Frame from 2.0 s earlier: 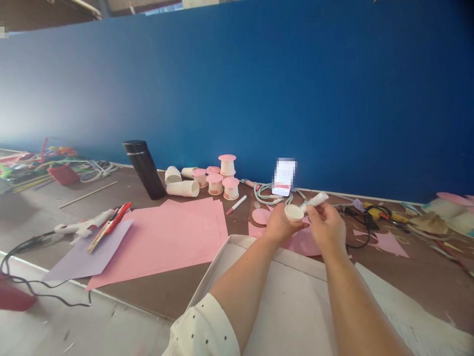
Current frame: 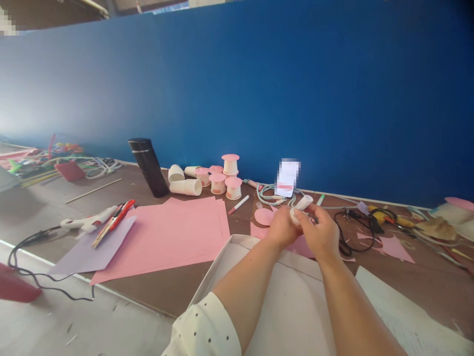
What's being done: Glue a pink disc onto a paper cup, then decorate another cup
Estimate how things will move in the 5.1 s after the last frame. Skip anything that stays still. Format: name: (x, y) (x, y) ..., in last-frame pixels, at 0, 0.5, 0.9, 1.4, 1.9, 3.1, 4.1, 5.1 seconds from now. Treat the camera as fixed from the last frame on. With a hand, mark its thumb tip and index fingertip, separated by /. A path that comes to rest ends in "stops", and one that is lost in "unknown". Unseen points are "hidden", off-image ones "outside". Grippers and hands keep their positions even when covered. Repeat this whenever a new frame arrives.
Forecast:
white paper cup: (295, 216) (292, 215) (296, 216) (298, 218) (294, 214) (291, 228) stops
white glue stick: (304, 204) (301, 203) (311, 203) (313, 203) (304, 204) (318, 216) hidden (313, 215)
pink paper disc: (264, 216) (264, 216) (264, 216) (264, 216) (264, 216) (264, 216) hidden (271, 199)
left hand: (309, 226)/(305, 220) (307, 222)/(300, 214) (311, 225)/(303, 218) (312, 229)/(302, 217) (311, 225)/(303, 220) (274, 198)/(270, 200) unknown
right hand: (298, 210)/(303, 204) (296, 211)/(300, 206) (305, 209)/(310, 204) (306, 209)/(310, 203) (302, 211)/(305, 205) (310, 217)/(316, 218) unknown

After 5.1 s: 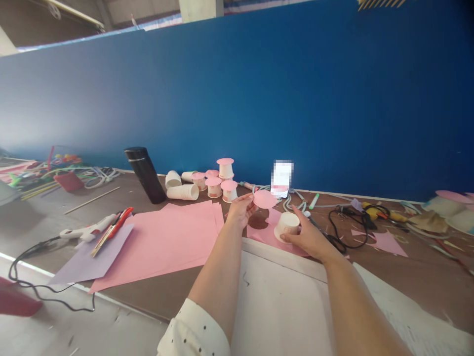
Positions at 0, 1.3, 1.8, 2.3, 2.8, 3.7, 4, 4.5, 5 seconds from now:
pink paper disc: (265, 200) (289, 213) (289, 215) (289, 218) stops
left hand: (253, 196)/(254, 195) (280, 205)/(278, 204) (282, 207)/(278, 207) (280, 211)/(277, 210) (281, 213)/(279, 211) (282, 213)/(279, 213) stops
right hand: (283, 234)/(292, 205) (300, 211)/(301, 206) (299, 212)/(300, 208) (297, 213)/(299, 211) (295, 215)/(297, 213) stops

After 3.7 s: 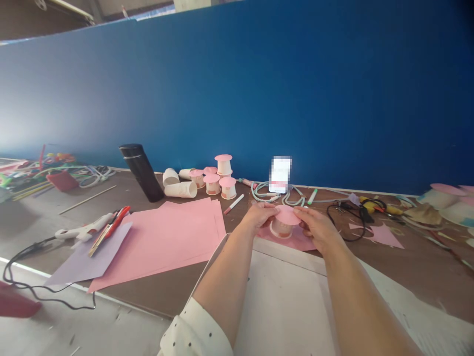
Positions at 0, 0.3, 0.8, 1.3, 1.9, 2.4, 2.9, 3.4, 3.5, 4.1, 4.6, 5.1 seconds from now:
left hand: (281, 209)/(278, 209) (281, 209)/(278, 209) (282, 209)/(277, 210) (284, 209)/(279, 211) (289, 218)/(279, 212) (289, 218)/(280, 212) (288, 216)/(280, 211) (285, 216)/(279, 199) (285, 216)/(284, 200) (285, 216)/(284, 205) stops
right hand: (293, 210)/(293, 208) (292, 210)/(292, 208) (292, 210)/(292, 209) (292, 210)/(292, 209) (292, 210)/(291, 209) (286, 217)/(288, 209) (286, 217)/(287, 211) (294, 205)/(286, 202) (293, 206)/(285, 204) (290, 208)/(283, 206) stops

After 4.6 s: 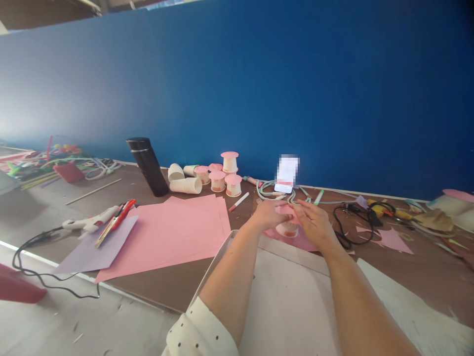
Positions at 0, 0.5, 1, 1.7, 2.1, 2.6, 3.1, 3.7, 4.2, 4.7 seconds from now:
left hand: (292, 216)/(291, 205) (293, 215)/(288, 206) (294, 216)/(290, 208) (295, 214)/(291, 212) (292, 213)/(289, 209) (299, 229)/(290, 206) (298, 232)/(290, 207) (299, 234)/(290, 211) (309, 236)/(292, 209) (310, 237)/(294, 207)
right hand: (296, 208)/(289, 206) (297, 207)/(291, 208) (297, 208)/(290, 208) (293, 212)/(289, 207) (293, 212)/(290, 207) (292, 212)/(289, 207) (293, 214)/(291, 205) (293, 218)/(290, 206) (292, 216)/(293, 205) (294, 212)/(291, 205)

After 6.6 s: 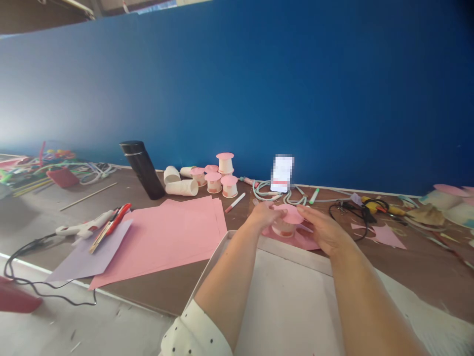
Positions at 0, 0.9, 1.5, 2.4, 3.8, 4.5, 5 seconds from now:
right hand: (298, 207)/(293, 205) (296, 214)/(294, 207) (297, 209)/(296, 206) (296, 210)/(295, 206) (292, 207)/(294, 208) (291, 201)/(293, 205) (288, 203)/(292, 203)

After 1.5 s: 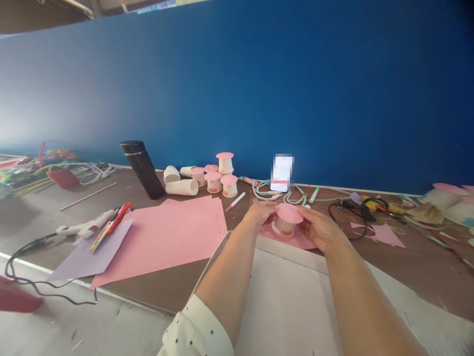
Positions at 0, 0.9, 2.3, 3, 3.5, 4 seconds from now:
right hand: (296, 209)/(296, 206) (296, 209)/(295, 206) (292, 207)/(294, 207) (291, 200)/(293, 204) (287, 203)/(292, 202) unknown

